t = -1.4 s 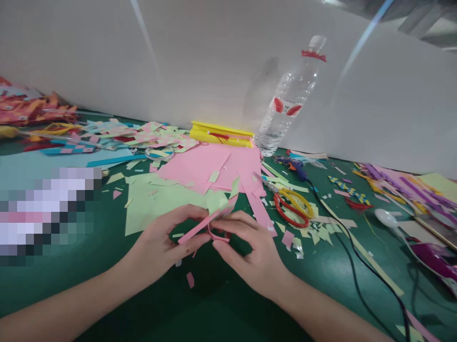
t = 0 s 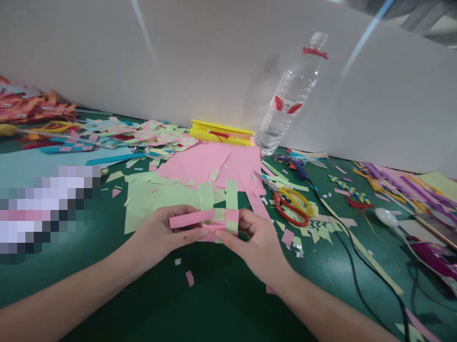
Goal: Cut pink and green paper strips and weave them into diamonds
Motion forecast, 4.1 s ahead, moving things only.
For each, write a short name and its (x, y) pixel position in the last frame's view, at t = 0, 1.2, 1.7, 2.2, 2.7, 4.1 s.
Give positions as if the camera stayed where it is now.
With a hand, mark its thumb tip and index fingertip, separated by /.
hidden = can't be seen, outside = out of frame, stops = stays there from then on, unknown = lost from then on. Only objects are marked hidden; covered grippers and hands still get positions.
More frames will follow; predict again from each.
left hand: (214, 226)/(208, 226) (209, 220)/(211, 216) (210, 221)/(210, 217) (210, 222)/(211, 217) (211, 222)/(209, 217) (210, 226)/(196, 236)
right hand: (217, 232)/(216, 219) (225, 224)/(215, 216) (225, 224)/(215, 217) (223, 227)/(214, 217) (225, 225)/(212, 215) (218, 234)/(215, 234)

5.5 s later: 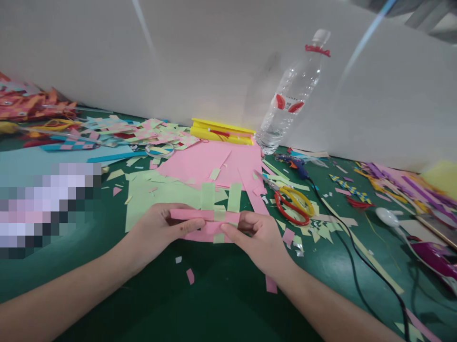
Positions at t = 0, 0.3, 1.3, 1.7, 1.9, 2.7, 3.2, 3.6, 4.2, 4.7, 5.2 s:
pink and green woven paper strips: (216, 219) (216, 219) (217, 216) (215, 219) (218, 215) (215, 224) (220, 216) (217, 221) (223, 205) (222, 222) (207, 212)
left hand: (210, 217)/(207, 220) (210, 218)/(207, 225) (207, 223)/(201, 210) (208, 229)/(200, 219) (209, 223)/(203, 220) (208, 224)/(202, 231) (212, 225)/(209, 221) (211, 223)/(205, 231) (203, 218)/(197, 194) (196, 210)/(220, 235) (200, 212)/(201, 215)
right hand: (222, 226)/(222, 234) (223, 226)/(218, 230) (222, 231)/(216, 217) (223, 226)/(215, 223) (225, 223)/(220, 227) (219, 234)/(220, 242) (225, 225)/(227, 238) (222, 229)/(221, 239) (232, 217)/(232, 229) (244, 227)/(230, 223) (251, 206)/(239, 189)

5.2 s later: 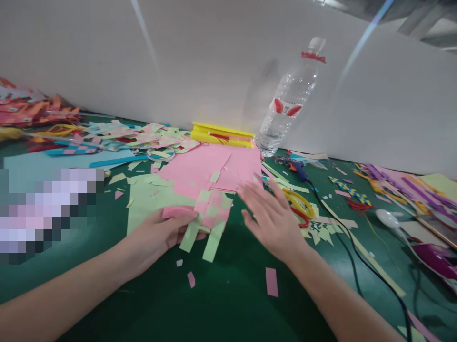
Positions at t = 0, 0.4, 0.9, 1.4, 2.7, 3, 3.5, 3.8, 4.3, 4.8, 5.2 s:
pink and green woven paper strips: (208, 215) (191, 194) (185, 189) (183, 187) (192, 195) stops
scissors with red and yellow handles: (294, 202) (286, 200) (283, 197) (253, 196) (242, 204) (242, 205) (242, 204) (242, 204) (245, 203) (273, 184) (260, 196)
left hand: (201, 215)/(202, 218) (183, 196)/(191, 200) (179, 192)/(186, 193) (176, 190)/(183, 193) (183, 196)/(184, 199) (184, 196)/(186, 200) (187, 198)/(193, 199) (187, 197)/(193, 196) (184, 197)/(187, 198) (181, 196)/(184, 195) (184, 198)/(184, 192)
right hand: (251, 209)/(239, 192) (282, 196)/(295, 196) (286, 199)/(293, 201) (256, 209)/(258, 187) (251, 212)/(251, 193) (251, 213)/(249, 194) (251, 212)/(250, 194) (250, 213)/(250, 195) (254, 211)/(251, 195) (274, 183)/(261, 191) (271, 191)/(245, 211)

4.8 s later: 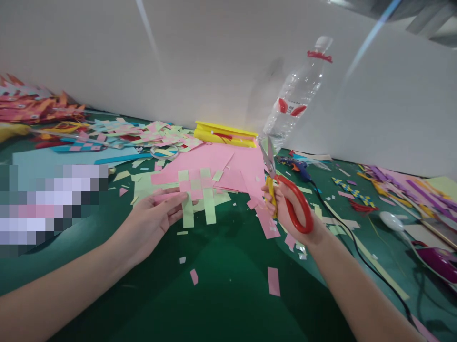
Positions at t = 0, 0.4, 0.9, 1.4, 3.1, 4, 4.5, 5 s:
pink and green woven paper strips: (193, 189) (195, 190) (198, 192) (197, 192) (195, 192) (202, 194) stops
scissors with red and yellow handles: (277, 184) (264, 196) (241, 209) (241, 209) (257, 192) (239, 210) stops
right hand: (278, 183)/(264, 191) (275, 191)/(249, 211) (246, 224)/(249, 198) (246, 222)/(249, 199) (256, 208)/(261, 189) (245, 223)/(249, 199) (245, 221)/(246, 201) (246, 219)/(244, 200)

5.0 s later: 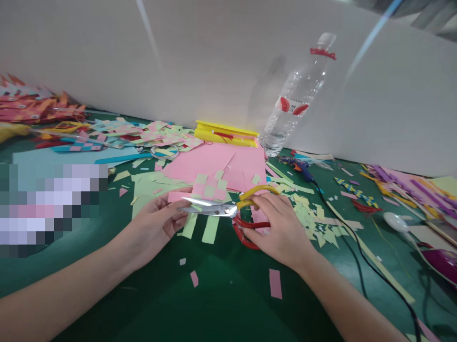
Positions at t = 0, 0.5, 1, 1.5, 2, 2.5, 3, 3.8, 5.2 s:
pink and green woven paper strips: (205, 195) (203, 195) (200, 195) (201, 198) (194, 196) (196, 194) (206, 181) (199, 185) (194, 183)
scissors with red and yellow handles: (239, 210) (267, 186) (282, 181) (270, 191) (253, 210) (245, 217) (255, 199) (244, 207) hidden
left hand: (190, 202)/(184, 200) (190, 197)/(188, 189) (188, 210)/(190, 206) (183, 199)/(195, 208) (175, 197)/(186, 200) (180, 198)/(186, 202) (176, 195)/(176, 198) (192, 198)/(193, 206) (189, 192)/(179, 214)
right hand: (247, 220)/(245, 201) (263, 202)/(266, 185) (276, 187)/(277, 178) (265, 198)/(264, 184) (260, 225)/(250, 200) (254, 231)/(244, 214) (259, 214)/(249, 196) (251, 224)/(246, 201) unknown

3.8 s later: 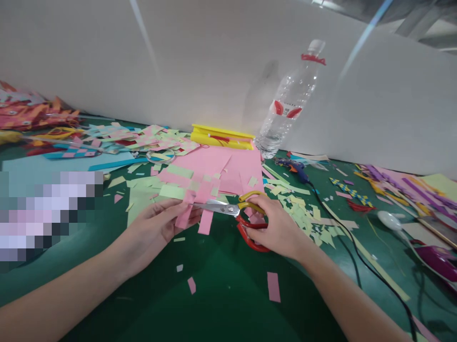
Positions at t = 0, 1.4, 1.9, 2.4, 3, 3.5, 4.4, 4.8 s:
scissors with red and yellow handles: (241, 211) hidden (266, 195) (266, 187) (241, 209) (239, 212) stops
left hand: (188, 204)/(189, 211) (185, 197)/(175, 220) (184, 199)/(188, 200) (184, 199)/(187, 209) (184, 199)/(187, 210) (188, 201)/(187, 214) (188, 205)/(189, 208) (189, 204)/(192, 208)

